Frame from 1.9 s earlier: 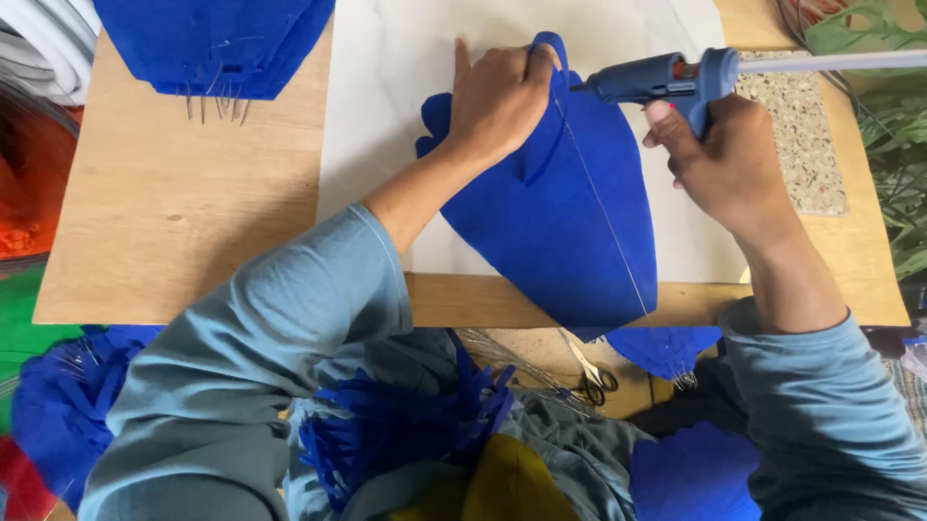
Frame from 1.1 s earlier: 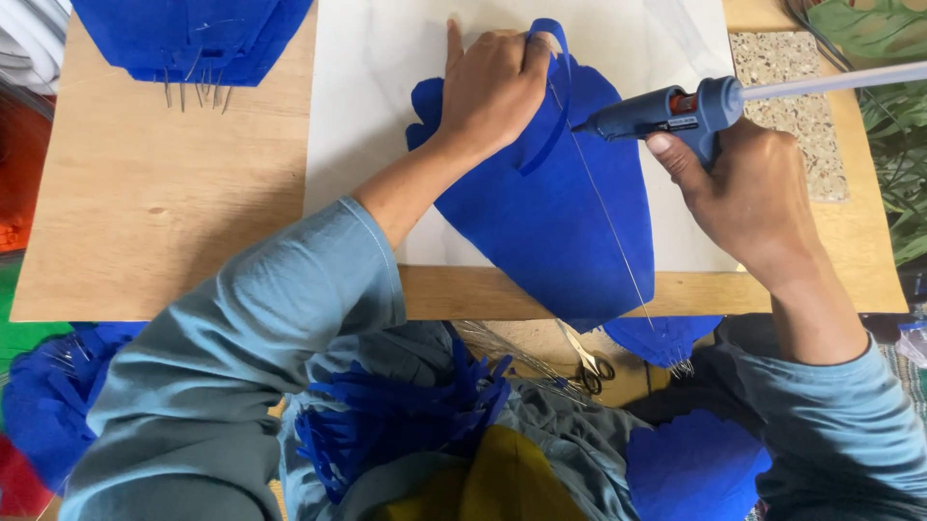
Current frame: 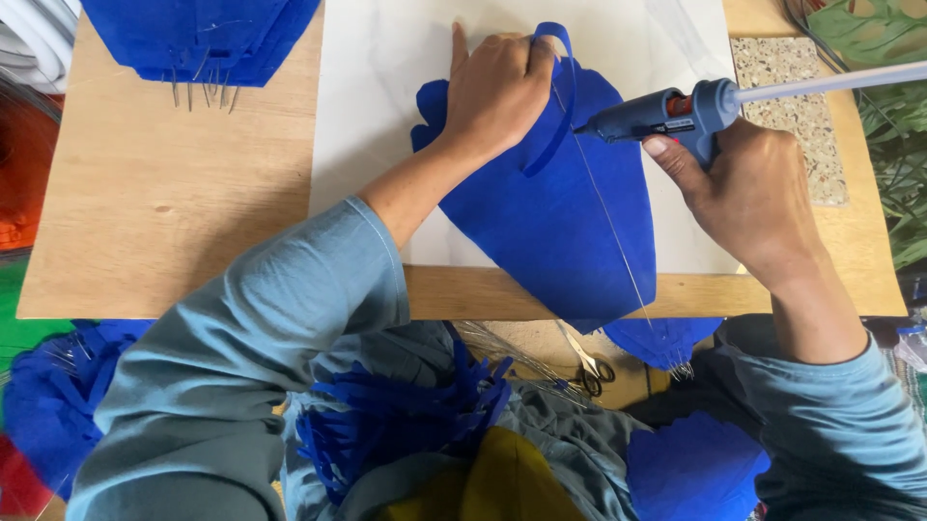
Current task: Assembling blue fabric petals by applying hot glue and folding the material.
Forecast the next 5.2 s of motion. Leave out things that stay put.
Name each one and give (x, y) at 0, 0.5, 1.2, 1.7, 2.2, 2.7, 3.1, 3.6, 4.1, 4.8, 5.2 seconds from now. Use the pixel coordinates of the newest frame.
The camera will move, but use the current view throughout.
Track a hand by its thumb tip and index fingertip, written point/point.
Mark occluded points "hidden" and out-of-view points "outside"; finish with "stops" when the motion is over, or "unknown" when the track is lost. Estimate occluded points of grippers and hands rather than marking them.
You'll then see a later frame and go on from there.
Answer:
blue hot glue gun: (672, 117) (679, 117) (695, 117) (680, 139) (681, 132) (688, 131) (691, 141) (688, 196) (799, 146) (809, 165) (809, 165)
narrow blue fabric strip: (568, 69) (569, 69) (570, 70) (569, 71) (570, 70) (571, 69) (571, 70) (570, 71) (571, 73) (567, 68) (568, 96)
left hand: (541, 44)/(525, 94) (545, 47)/(526, 92) (547, 44)/(530, 92) (545, 43)/(525, 96) (549, 43)/(527, 97) (546, 46)/(528, 94) (547, 45)/(523, 96) (545, 47)/(521, 96) (546, 44)/(551, 93) (546, 53)/outside (564, 68)/outside
right hand: (653, 143)/(722, 180) (657, 142)/(736, 183) (672, 143)/(736, 181) (661, 160)/(685, 181) (663, 150)/(664, 158) (671, 148)/(668, 148) (674, 155)/(672, 162) (696, 215)/(718, 207) (785, 198)/(822, 140) (575, 75)/(561, 35) (569, 92)/(569, 102)

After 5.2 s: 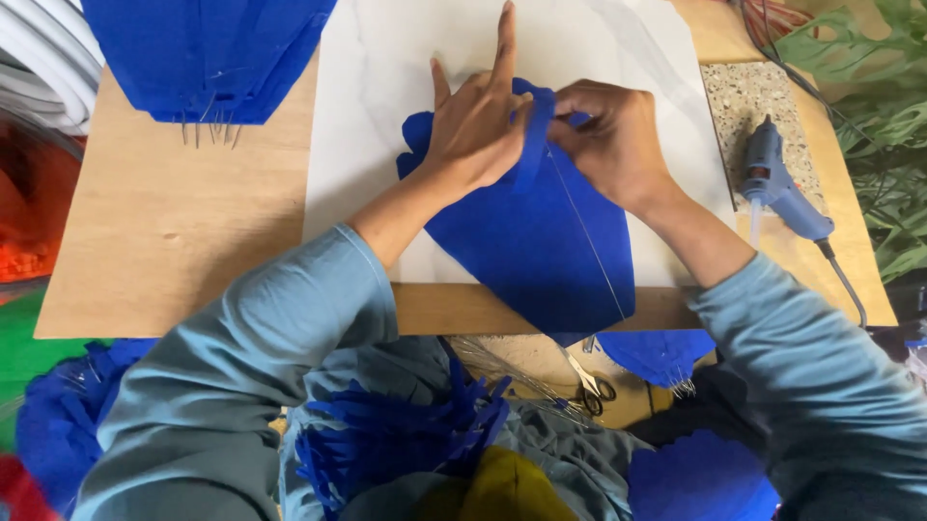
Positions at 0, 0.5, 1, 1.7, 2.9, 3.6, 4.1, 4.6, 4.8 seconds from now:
blue hot glue gun: (772, 178) (772, 178) (772, 178) (772, 178) (772, 178) (766, 175) (835, 191) (669, 187) (658, 177)
blue fabric petal with wire: (536, 210) (536, 210) (532, 208) (525, 209) (514, 202) stops
narrow blue fabric strip: (539, 122) (645, 178) (622, 192) (602, 201) (594, 204) (549, 153) (546, 156) (549, 168) (549, 169)
left hand: (535, 97)/(506, 9) (584, 176)/(538, 45) (578, 183)/(548, 48) (561, 195)/(553, 70) (581, 204)/(573, 168) (565, 130)/(568, 162) (565, 134)/(569, 161) (564, 144)/(519, 172) (564, 146)/(522, 175)
right hand: (540, 118)/(539, 127) (595, 162)/(593, 149) (581, 184)/(572, 174) (572, 195)/(555, 173) (564, 197)/(580, 200) (774, 217)/(795, 172) (810, 211)/(810, 201) (658, 209)/(680, 209) (644, 204)/(664, 212)

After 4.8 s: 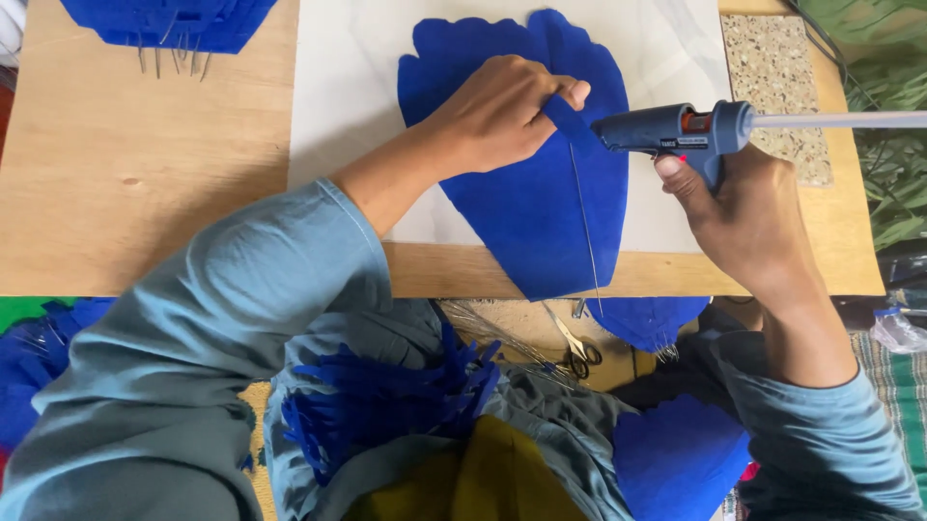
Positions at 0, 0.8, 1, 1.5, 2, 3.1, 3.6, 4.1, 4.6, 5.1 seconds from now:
blue hot glue gun: (681, 133) (682, 125) (674, 125) (683, 124) (692, 127) (688, 158) (688, 157) (697, 157) (695, 161) (742, 161)
left hand: (586, 92)/(534, 125) (579, 89)/(536, 129) (569, 92)/(538, 128) (579, 92)/(535, 131) (580, 92)/(534, 129) (581, 92)/(529, 129) (581, 91)/(528, 129) (564, 98)/(579, 102) (581, 91)/(525, 128) (582, 93)/(528, 130)
right hand: (664, 162)/(681, 173) (663, 157)/(739, 199) (655, 156)/(729, 195) (662, 157)/(734, 196) (670, 157)/(722, 191) (674, 182)/(737, 224) (672, 182)/(735, 211) (682, 182)/(723, 179) (677, 189)/(737, 227) (732, 178)/(702, 211)

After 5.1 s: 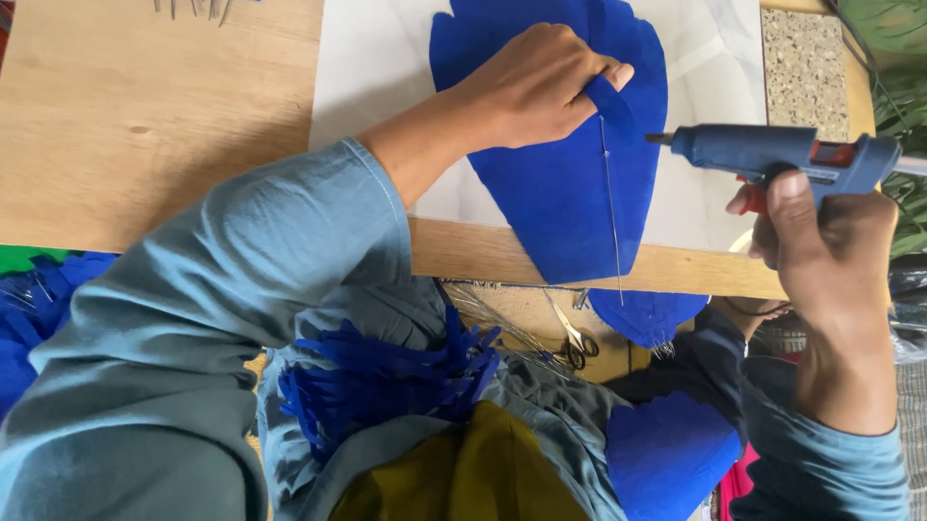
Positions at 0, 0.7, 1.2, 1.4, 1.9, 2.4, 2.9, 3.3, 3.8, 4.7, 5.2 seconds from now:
blue hot glue gun: (794, 159) (733, 192) (732, 195) (734, 195) (739, 199) (742, 244) (693, 292) (832, 156) (819, 160) stops
narrow blue fabric strip: (607, 98) (608, 106) (609, 107) (608, 106) (610, 105) (609, 107) (609, 100) (599, 98) (601, 85) (681, 125) (635, 160)
left hand: (629, 74)/(567, 111) (623, 73)/(564, 107) (571, 86)/(584, 106) (618, 73)/(564, 108) (626, 72)/(562, 105) (626, 70)/(558, 98) (633, 65)/(566, 99) (638, 67)/(628, 85) (649, 76)/(685, 16) (570, 113)/(676, 24) (571, 112)/(615, 77)
right hand: (786, 175)/(741, 208) (729, 215)/(758, 187) (723, 219)/(760, 191) (724, 220)/(763, 199) (726, 224)/(762, 199) (730, 270)/(721, 249) (715, 284)/(741, 275) (828, 185)/(861, 157) (847, 173)/(900, 119) (662, 143)/(676, 128) (628, 199)/(637, 183)

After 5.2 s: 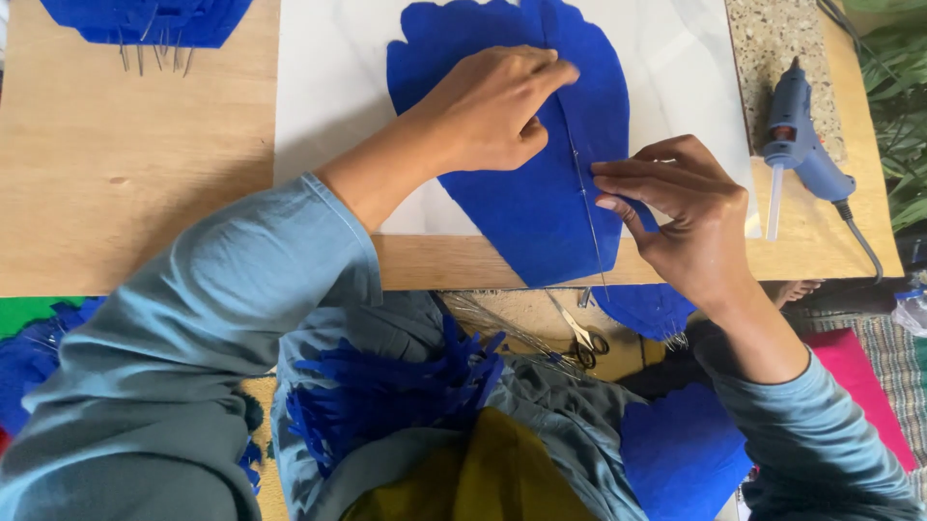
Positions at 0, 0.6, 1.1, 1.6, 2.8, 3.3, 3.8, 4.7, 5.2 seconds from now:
blue hot glue gun: (800, 136) (800, 136) (800, 136) (800, 136) (800, 136) (800, 136) (800, 136) (881, 176) (728, 179)
blue fabric petal with wire: (519, 135) (519, 135) (519, 135) (519, 135) (520, 132) (544, 83) stops
narrow blue fabric strip: (591, 156) (577, 157) (574, 162) (579, 172) (600, 205) (623, 174) (618, 139) (620, 124) (617, 121)
left hand: (531, 115)/(569, 77) (538, 118)/(567, 110) (543, 163)/(577, 149) (546, 173)/(554, 162) (581, 237)/(588, 187) (585, 180)/(605, 157) (628, 170)/(597, 185) (622, 123)/(581, 144) (615, 120)/(581, 142)
right hand: (590, 195)/(595, 179) (586, 206)/(583, 197) (591, 210)/(582, 198) (596, 201)/(598, 194) (618, 228)/(609, 227) (633, 196)/(628, 195) (753, 174)/(771, 145) (866, 208)/(851, 194) (708, 206)/(722, 212)

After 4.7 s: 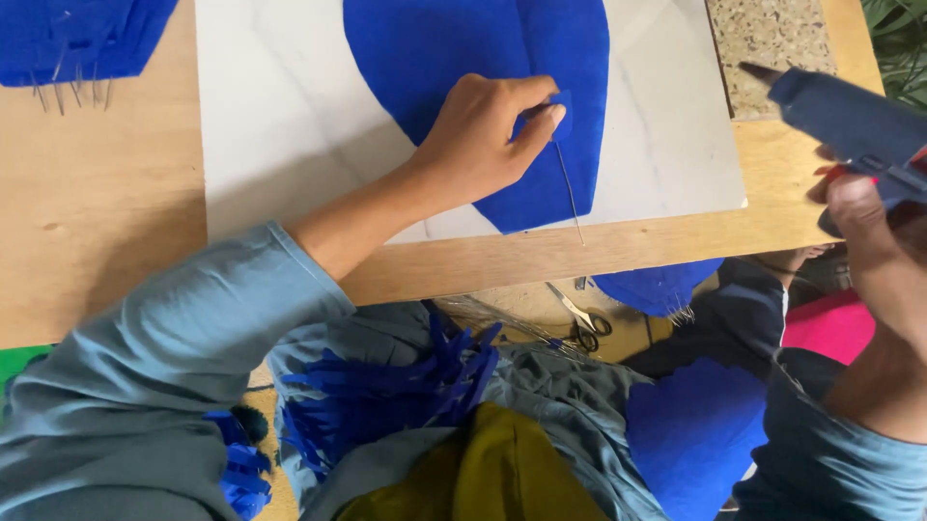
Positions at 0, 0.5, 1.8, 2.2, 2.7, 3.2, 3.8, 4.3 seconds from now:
blue hot glue gun: (866, 133) (692, 155) (684, 155) (703, 158) (699, 180) (691, 179) (693, 177) (698, 177)
right hand: (849, 172)/(836, 155) (669, 187)/(689, 190) (663, 190)/(735, 232) (678, 187)/(685, 199) (685, 209)/(729, 234) (675, 214)/(722, 202) (675, 217)/(717, 179) (679, 216)/(723, 189)

